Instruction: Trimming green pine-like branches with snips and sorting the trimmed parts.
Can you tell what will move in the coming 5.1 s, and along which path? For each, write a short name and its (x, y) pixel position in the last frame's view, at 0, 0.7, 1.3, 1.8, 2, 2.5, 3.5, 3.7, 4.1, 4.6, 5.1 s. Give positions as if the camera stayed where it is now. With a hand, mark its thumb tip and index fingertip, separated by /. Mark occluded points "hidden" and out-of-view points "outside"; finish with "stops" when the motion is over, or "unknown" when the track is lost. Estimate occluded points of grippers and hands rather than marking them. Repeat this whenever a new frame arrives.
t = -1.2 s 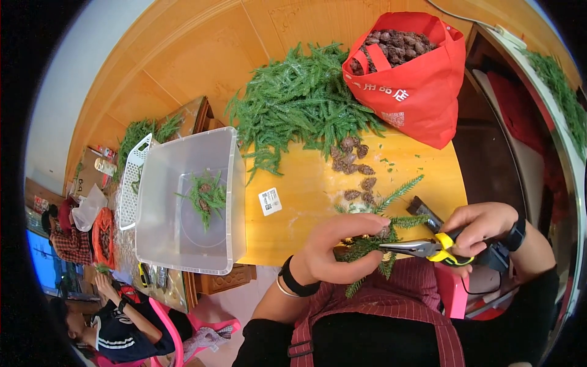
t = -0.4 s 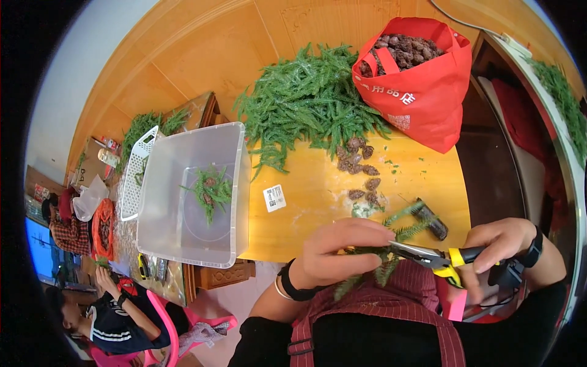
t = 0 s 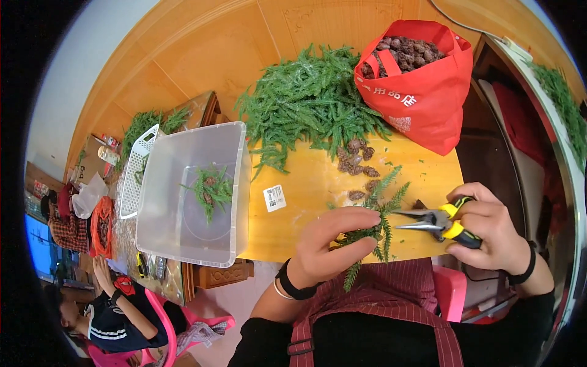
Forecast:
yellow and black needle-nose pliers: (440, 222) (428, 219) (428, 219) (429, 220) (429, 219) (428, 221) (428, 223) (428, 223) (434, 217) (434, 219) (428, 228)
green pine sprig bundle with pine cone: (371, 229) (370, 227) (374, 233) (373, 231) (374, 231) (375, 233) (377, 234) (376, 234) (372, 226) (376, 243) (378, 252)
left hand: (368, 246)/(372, 242) (372, 236)/(377, 233) (374, 236)/(369, 231) (373, 236)/(370, 231) (373, 235)/(371, 232) (375, 239)/(369, 236) (373, 239)/(371, 237) (372, 238)/(373, 236) (378, 243)/(373, 233) (375, 249)/(374, 248) (375, 257)/(371, 253)
right hand: (448, 253)/(459, 233) (439, 233)/(455, 223) (436, 233)/(455, 223) (443, 230)/(460, 221) (444, 230)/(460, 220) (437, 232)/(450, 223) (440, 231)/(454, 224) (439, 233)/(452, 224) (448, 227)/(456, 213) (449, 223)/(467, 212) (444, 232)/(460, 222)

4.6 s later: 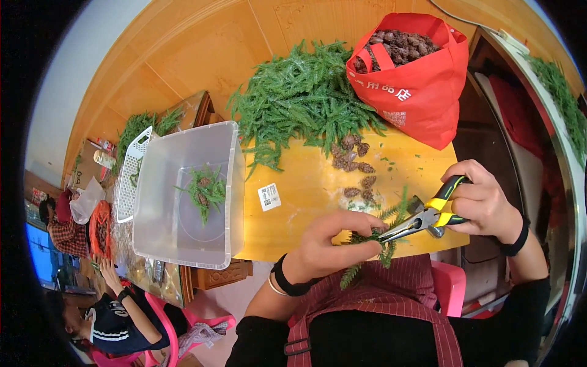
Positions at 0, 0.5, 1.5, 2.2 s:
yellow and black needle-nose pliers: (430, 217) (425, 227) (442, 172) (431, 173)
green pine sprig bundle with pine cone: (372, 240) (374, 250) (201, 189) (208, 187)
left hand: (370, 249)/(368, 249) (369, 259)/(365, 255) (205, 197)/(169, 175) (337, 130)/(328, 120)
right hand: (447, 220)/(465, 209) (441, 230)/(457, 220) (450, 188)/(459, 183) (440, 212)/(443, 199)

